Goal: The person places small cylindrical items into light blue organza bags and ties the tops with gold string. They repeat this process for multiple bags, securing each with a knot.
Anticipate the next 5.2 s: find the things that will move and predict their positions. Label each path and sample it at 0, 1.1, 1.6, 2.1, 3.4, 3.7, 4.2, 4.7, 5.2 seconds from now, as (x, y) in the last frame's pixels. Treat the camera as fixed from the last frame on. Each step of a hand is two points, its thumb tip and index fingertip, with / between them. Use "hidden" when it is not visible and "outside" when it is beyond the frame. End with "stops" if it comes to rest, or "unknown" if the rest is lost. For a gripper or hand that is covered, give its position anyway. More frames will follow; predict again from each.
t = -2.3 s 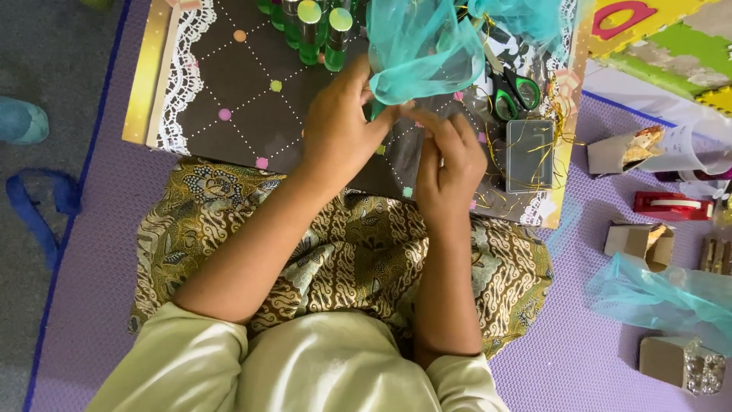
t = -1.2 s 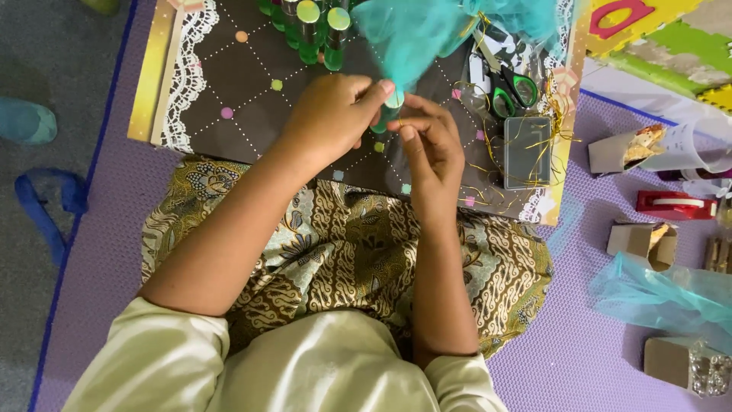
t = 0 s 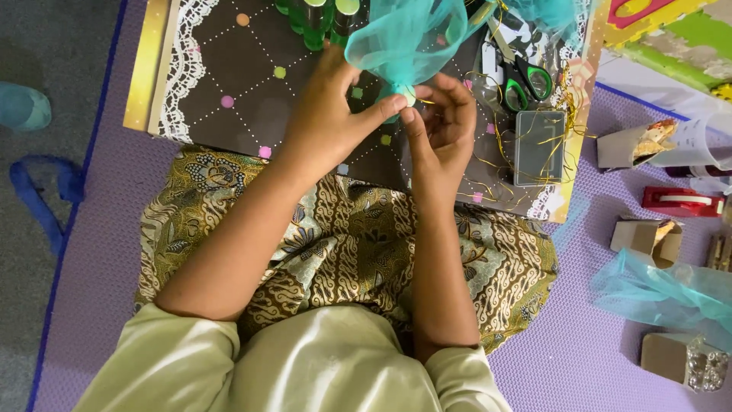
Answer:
teal organza bag with small green bottle: (404, 57) (422, 62) (422, 63) (411, 57) (408, 84) (396, 71) (414, 80) (422, 68) (425, 66)
gold string: (421, 101) (375, 96) (373, 125) (417, 93) hidden (358, 140) (356, 174) (355, 160) (476, 124)
left hand: (402, 99)/(387, 55) (371, 96)/(373, 105) (340, 169)/(355, 153) (398, 100)/(394, 76) (389, 82)/(385, 71) (397, 85)/(376, 94) (394, 109)/(352, 105) (401, 60)/(362, 84) (416, 116)/(399, 59)
right hand: (408, 110)/(439, 81) (404, 97)/(412, 81) (401, 100)/(414, 100) (411, 102)/(415, 86) (407, 99)/(413, 86) (403, 100)/(418, 84) (414, 98)/(420, 85) (397, 112)/(426, 85) (432, 85)/(429, 102)

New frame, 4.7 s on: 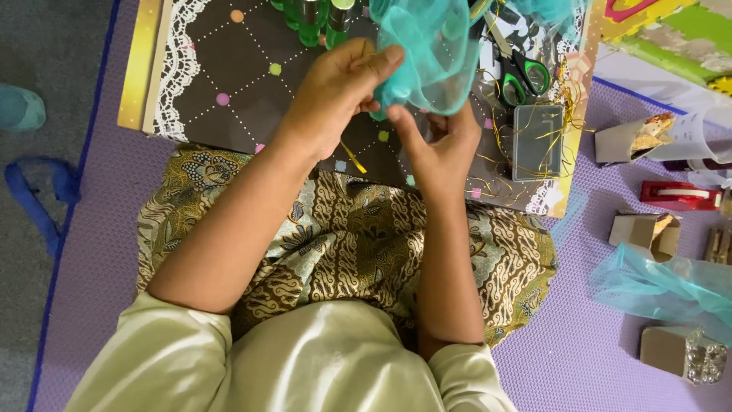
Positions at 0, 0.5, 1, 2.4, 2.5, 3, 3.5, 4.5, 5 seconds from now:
teal organza bag with small green bottle: (417, 64) (421, 62) (435, 129) (393, 106) (397, 116) (431, 153) (447, 149) (384, 72) (432, 160)
gold string: (352, 158) (473, 120) (602, 81) hidden hidden hidden hidden hidden hidden
left hand: (396, 57)/(358, 81) (412, 113)/(395, 56) (402, 136)/(418, 98) (381, 134)/(395, 144) (378, 143)/(384, 147) (403, 169)/(415, 171) (432, 178)/(430, 172) (374, 100)/(389, 119) (407, 169)/(429, 171)
right hand: (393, 109)/(422, 81) (428, 82)/(426, 98) (631, 85)/(654, 43) (355, 155)/(378, 109) (371, 132)/(399, 114) (460, 132)/(404, 114) (447, 130)/(430, 143) (430, 135)/(426, 106) (438, 150)/(415, 155)

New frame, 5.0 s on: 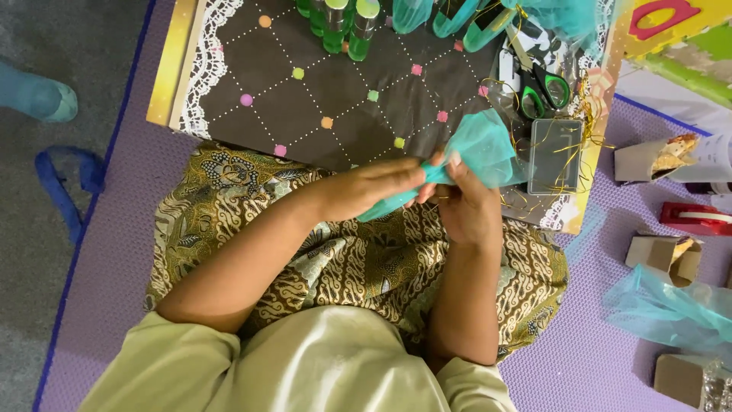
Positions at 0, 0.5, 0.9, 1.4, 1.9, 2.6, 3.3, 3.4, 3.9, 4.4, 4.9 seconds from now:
teal organza bag with small green bottle: (448, 167) (401, 123) (397, 151) (393, 112) (398, 110) (394, 64) (440, 76) (438, 74) (428, 75) (403, 62) (397, 54)
gold string: hidden hidden hidden (437, 149) (431, 134) (421, 108) (407, 120) (405, 121) (398, 127) (385, 133) (396, 142)
left hand: (423, 175)/(445, 178) (377, 150)/(382, 174) (367, 170)/(381, 194) (373, 142)/(382, 168) (364, 125)/(371, 160) (373, 74)/(387, 83) (422, 82)/(433, 82) (421, 80)/(428, 88) (408, 99)/(427, 86) (394, 100)/(430, 91) (399, 78)/(425, 75)
right hand: (454, 158)/(432, 162) (413, 208)/(387, 225) (460, 163)/(420, 158) (445, 134)/(427, 110) (417, 127)/(421, 138) (436, 123)/(412, 129) (459, 120)/(442, 121) (451, 121)/(437, 127) (392, 137)/(380, 147) (379, 142)/(377, 156) (415, 147)/(400, 158)

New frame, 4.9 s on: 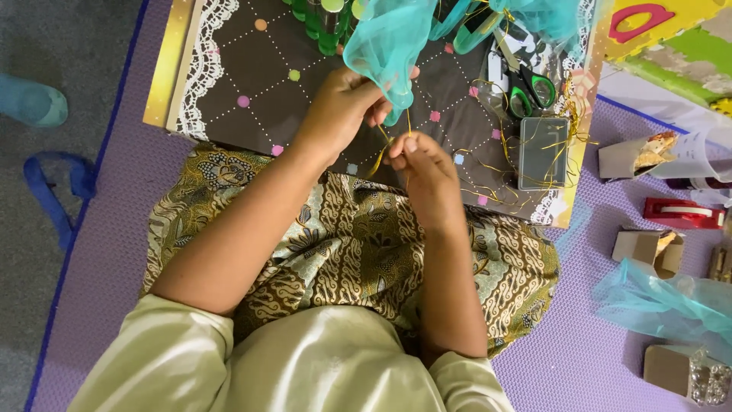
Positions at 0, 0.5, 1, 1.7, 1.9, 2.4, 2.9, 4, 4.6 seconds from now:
teal organza bag with small green bottle: (390, 55) (397, 64) (418, 76) (399, 61) (405, 64) (416, 66) (405, 58) (418, 70) (435, 98)
gold string: (391, 140) (399, 147) (419, 156) (446, 135) (435, 133) (431, 127) (426, 120) hidden hidden
left hand: (393, 77)/(417, 74) (396, 80)/(404, 93) (413, 84)/(420, 61) (405, 84)/(416, 79) (404, 84)/(416, 79) (405, 84)/(416, 81) (404, 78)/(420, 86) (405, 95)/(414, 104) (403, 111)/(426, 102)
right hand: (409, 145)/(395, 156) (404, 161)/(391, 161) (432, 172)/(418, 173) (472, 160)/(459, 180) (474, 150)/(465, 145) (388, 130)/(413, 146) (434, 134)/(436, 139) (399, 130)/(430, 130) (429, 156)/(430, 152)

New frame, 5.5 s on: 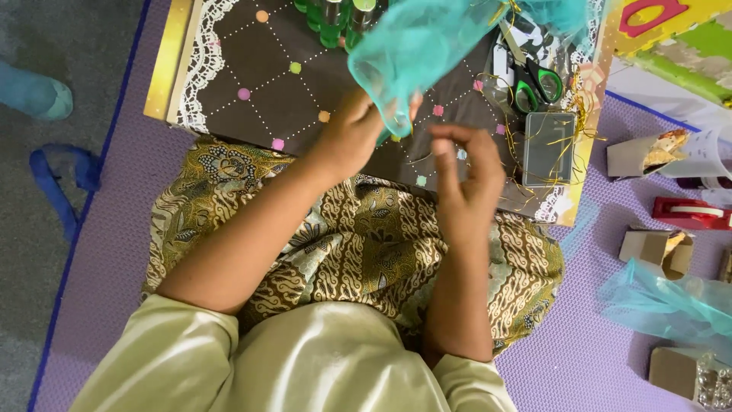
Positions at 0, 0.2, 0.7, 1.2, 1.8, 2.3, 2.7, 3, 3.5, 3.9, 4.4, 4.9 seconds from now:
teal organza bag with small green bottle: (414, 64) (418, 70) (377, 52) (412, 62) (424, 80) (426, 79) (418, 73) (420, 62) (424, 67) (425, 72) (433, 77) (431, 70)
gold string: (419, 156) (426, 134) (442, 109) hidden hidden (429, 130) (434, 126) (422, 126) (429, 132) (413, 146) (428, 140) (428, 137)
left hand: (400, 93)/(419, 107) (407, 98)/(423, 116) (380, 71)/(397, 92) (399, 95)/(417, 105) (410, 110)/(435, 97) (416, 105)/(434, 103) (414, 103)/(429, 108) (410, 88)/(427, 94) (419, 100)/(431, 109) (416, 95)/(432, 106) (415, 103)/(421, 124) (416, 98)/(416, 118)
right hand: (438, 140)/(435, 131) (421, 141)/(426, 140) (477, 140)/(478, 145) (369, 148)/(402, 138) (431, 130)/(440, 137) (439, 135)/(438, 136) (449, 132)/(447, 131) (435, 136)/(435, 135) (428, 147)/(427, 143) (424, 149)/(416, 147) (441, 156)/(435, 155) (440, 155)/(427, 148)

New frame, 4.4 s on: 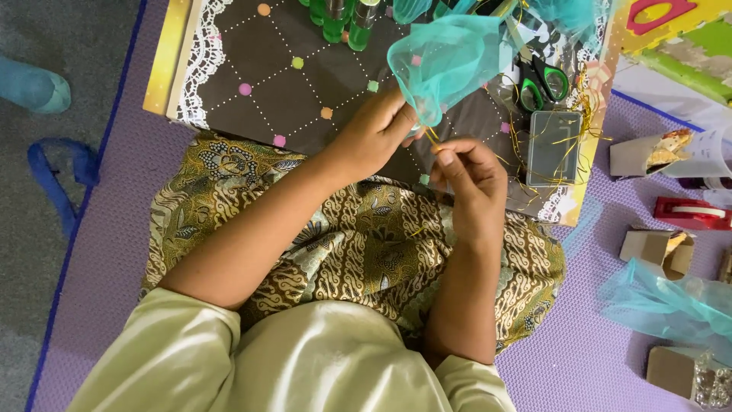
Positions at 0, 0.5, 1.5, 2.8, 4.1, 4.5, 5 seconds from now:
gold string: (432, 137) (433, 134) (441, 140) (433, 129) (448, 117) (431, 109) (433, 105)
left hand: (420, 100)/(425, 121) (421, 94)/(420, 115) (425, 98)/(436, 94) (428, 126)/(423, 65) (394, 102)/(399, 102) (422, 108)/(434, 83) (407, 111)/(411, 62)
right hand: (445, 153)/(439, 152) (444, 153)/(431, 146) (460, 157)/(454, 155) (433, 143)/(433, 136) (478, 135)/(470, 99) (441, 118)/(449, 93) (436, 113)/(440, 105)

